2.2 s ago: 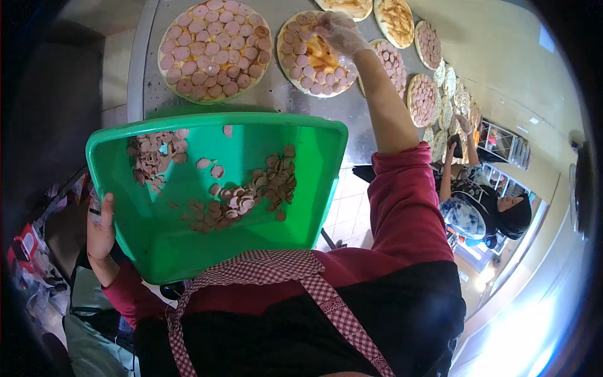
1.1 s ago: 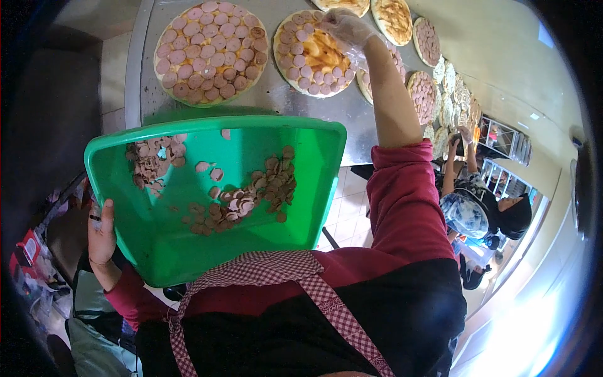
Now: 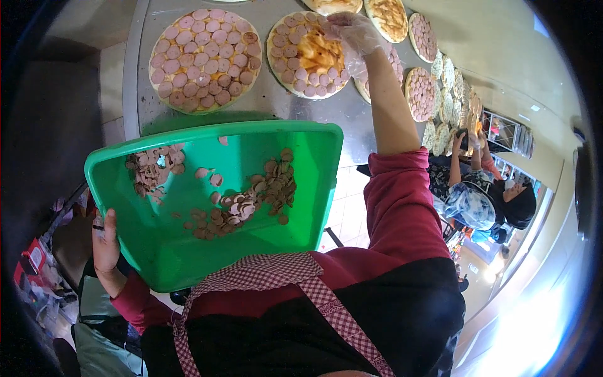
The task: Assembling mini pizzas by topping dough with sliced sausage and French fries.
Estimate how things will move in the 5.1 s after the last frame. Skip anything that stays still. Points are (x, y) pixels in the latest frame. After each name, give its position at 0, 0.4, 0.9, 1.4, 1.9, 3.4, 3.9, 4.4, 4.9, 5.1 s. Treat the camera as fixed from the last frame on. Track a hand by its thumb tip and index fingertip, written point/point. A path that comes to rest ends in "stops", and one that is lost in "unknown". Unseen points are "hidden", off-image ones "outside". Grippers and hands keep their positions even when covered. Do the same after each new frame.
bunch of sausage slices: hidden hidden hidden hidden hidden (338, 76) (348, 61) (354, 65) hidden hidden
left hand: (107, 210)/(111, 201) (108, 209)/(113, 199) (107, 209)/(114, 204) (108, 210)/(114, 206) (107, 200)/(111, 196) (114, 197)/(119, 191) (111, 198)/(110, 189) (113, 193)/(114, 190) (113, 194)/(121, 189) (115, 192)/(122, 185)
right hand: (325, 24)/(327, 22) (332, 26)/(331, 22) (323, 30)/(328, 26) (320, 32)/(323, 27) (364, 64)/(353, 58) (342, 79)/(341, 69) (342, 62)/(346, 58) (356, 66)/(358, 60) (315, 182)/(310, 168) (292, 174)/(277, 167)

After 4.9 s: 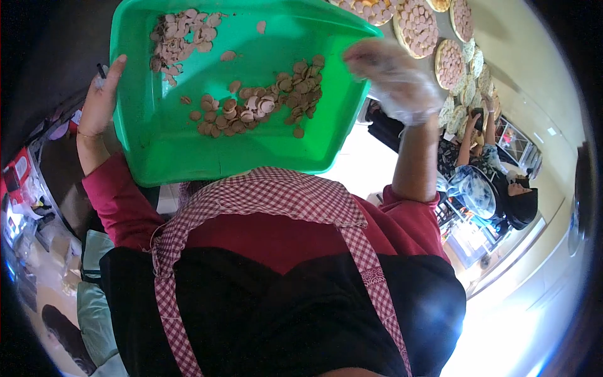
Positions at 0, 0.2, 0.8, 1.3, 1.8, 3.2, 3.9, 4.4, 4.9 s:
green plastic tub: (240, 87) (243, 86) (242, 84) (242, 82) (235, 87) (229, 93) (238, 90) (234, 87) (239, 82)
bunch of sausage slices: hidden hidden (294, 64) (295, 66) (407, 33) outside (397, 3) hidden hidden
left hand: (122, 56)/(129, 62) (125, 52)/(132, 57) (124, 52)/(129, 55) (124, 54)/(130, 56) (114, 67)/(120, 68) (105, 81)/(111, 81) (102, 80)/(110, 82) (110, 65)/(115, 67) (123, 55)/(128, 56)
right hand: (358, 65)/(354, 53) (321, 74)/(307, 64) (295, 67)/(303, 64) (301, 65)/(297, 59) (413, 31)/(411, 24) outside outside (342, 57)/(341, 49) (293, 72)/(298, 67)

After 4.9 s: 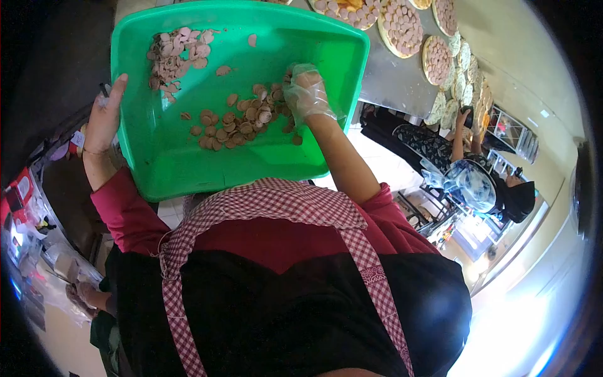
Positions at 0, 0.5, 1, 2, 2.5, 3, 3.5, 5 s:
green plastic tub: (236, 97) (227, 103) (224, 106) (224, 109) (229, 104) (234, 95) (236, 96) (219, 113)
bunch of sausage slices: (289, 80) (342, 41) outside outside hidden hidden hidden hidden
bunch of sausage slices: hidden hidden hidden hidden hidden hidden (260, 89) outside
left hand: (122, 77)/(127, 78) (118, 86)/(122, 84) (108, 104)/(111, 100) (107, 107)/(111, 103) (110, 100)/(115, 97) (120, 75)/(127, 79) (124, 75)/(131, 82) (101, 111)/(105, 110)
right hand: (286, 83)/(290, 78) (356, 43)/(353, 36) outside outside outside (288, 83)/(284, 72) (259, 95)/(260, 85) outside

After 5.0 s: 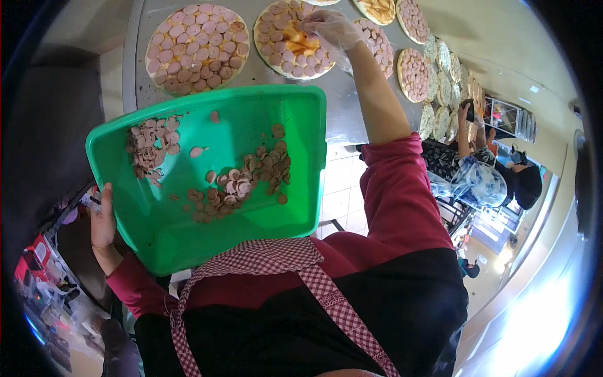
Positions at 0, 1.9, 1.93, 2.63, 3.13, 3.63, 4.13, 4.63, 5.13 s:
bunch of sausage slices: (308, 25) (306, 38) (304, 38) hidden hidden hidden hidden hidden hidden
bunch of sausage slices: hidden hidden hidden hidden (248, 154) (247, 160) (245, 166) (250, 143) (243, 133)
left hand: (105, 187)/(108, 182) (105, 185)/(111, 179) (105, 186)/(110, 180) (104, 174)/(110, 172) (108, 169)/(115, 165) (108, 170)/(117, 165) (106, 172)/(115, 168) stops
right hand: (303, 25)/(306, 22) (306, 39)/(305, 34) (305, 40)/(303, 35) (326, 59)/(321, 53) (259, 164)/(248, 154) (248, 160)/(247, 157) (256, 161)/(250, 154) (250, 154)/(247, 136) (241, 140)/(239, 125)

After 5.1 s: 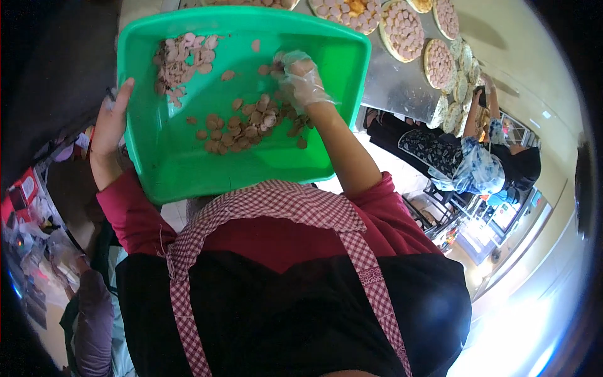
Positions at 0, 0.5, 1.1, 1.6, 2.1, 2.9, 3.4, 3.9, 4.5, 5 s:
green plastic tub: (240, 102) (239, 106) (239, 107) (241, 103) (243, 106) (243, 107) (238, 109) (234, 114) stops
bunch of sausage slices: (279, 68) (378, 22) (357, 10) hidden hidden hidden hidden hidden hidden hidden
bunch of sausage slices: hidden hidden hidden hidden (267, 71) (267, 89) (353, 37) (365, 7) (366, 6) (369, 14)
left hand: (128, 80)/(135, 79) (121, 91)/(126, 89) (120, 92)/(123, 93) (128, 84)/(130, 86) (128, 80)/(133, 82) (131, 81)/(139, 83) (123, 96)/(128, 93) (117, 104)/(122, 105) (116, 105)/(120, 103) (117, 102)/(123, 99)
right hand: (275, 74)/(277, 60) (382, 20)/(377, 17) (355, 14)/(361, 10) (300, 72)/(298, 62) (270, 78)/(270, 72) (273, 100)/(266, 93) (356, 43)/(348, 34) (360, 8)/(362, 6) (362, 6)/(367, 4) (369, 13)/(372, 10)

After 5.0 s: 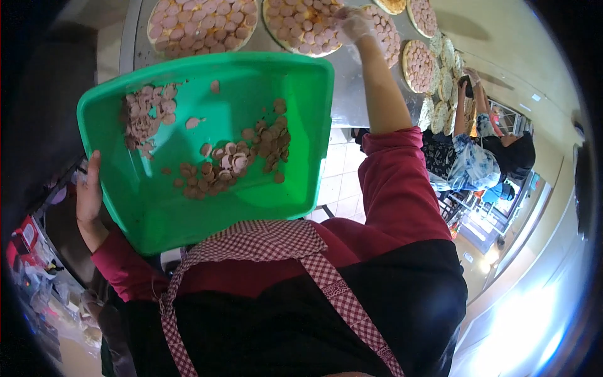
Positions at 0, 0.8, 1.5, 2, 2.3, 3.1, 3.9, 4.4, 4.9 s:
green plastic tub: (210, 149) (207, 152) (207, 148) (206, 150) (207, 149) (208, 151) (207, 150) (212, 126) (214, 108)
bunch of sausage slices: hidden hidden (291, 114) (320, 14) (312, 7) (318, 8) (318, 12) hidden hidden
left hand: (93, 153)/(99, 148) (97, 142)/(107, 140) (96, 147)/(103, 141) (93, 156)/(99, 153) (92, 158)/(98, 156) (92, 159)/(99, 156) (91, 160)/(99, 156) (93, 126)/(105, 131) (105, 85)/(112, 90)
right hand: (336, 18)/(338, 14) (273, 108)/(275, 100) (290, 110)/(292, 100) (318, 15)/(324, 11) (311, 12)/(313, 7) (315, 13)/(313, 7) (314, 16)/(316, 9) (346, 10)/(339, 9) (271, 96)/(266, 90)

